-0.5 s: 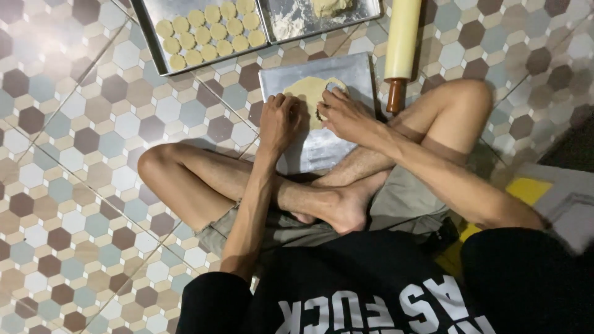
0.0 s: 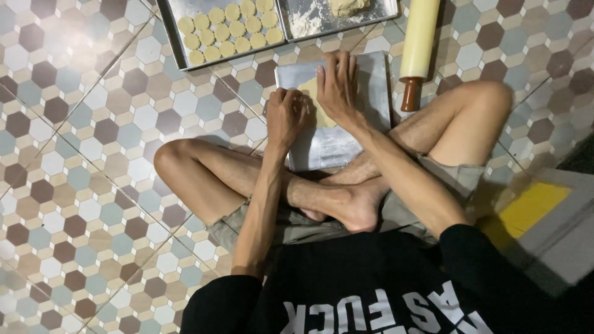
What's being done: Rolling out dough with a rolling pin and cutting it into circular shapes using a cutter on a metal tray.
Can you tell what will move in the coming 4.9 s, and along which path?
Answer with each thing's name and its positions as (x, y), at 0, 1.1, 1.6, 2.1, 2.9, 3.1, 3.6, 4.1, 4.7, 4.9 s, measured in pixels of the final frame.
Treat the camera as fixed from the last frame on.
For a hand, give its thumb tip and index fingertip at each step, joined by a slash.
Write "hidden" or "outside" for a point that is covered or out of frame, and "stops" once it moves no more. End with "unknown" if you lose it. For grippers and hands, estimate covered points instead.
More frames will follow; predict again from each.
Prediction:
round fluted metal cookie cutter: hidden (340, 110) (340, 112) (340, 112) (342, 112) (343, 113) (343, 113) (354, 106) (343, 109) (343, 109)
small round dough cutout: hidden (342, 111) (342, 111) (342, 111) (342, 111) (342, 111) (344, 113) (352, 103) (342, 106) (341, 107)
left hand: (305, 105)/(301, 95) (303, 102)/(295, 94) (305, 102)/(299, 95) (307, 104)/(299, 95) (305, 103)/(298, 97) (306, 105)/(299, 97) (307, 104)/(299, 96) (327, 105)/(321, 102) (346, 118)/(338, 100) (345, 116)/(337, 98)
right hand: (319, 69)/(324, 60) (335, 60)/(335, 55) (333, 118)/(336, 105) (334, 118)/(330, 110) (344, 122)/(340, 103) (341, 122)/(339, 107) (343, 122)/(340, 106) (366, 95)/(355, 99) (354, 99)/(353, 106) (352, 102)/(351, 108)

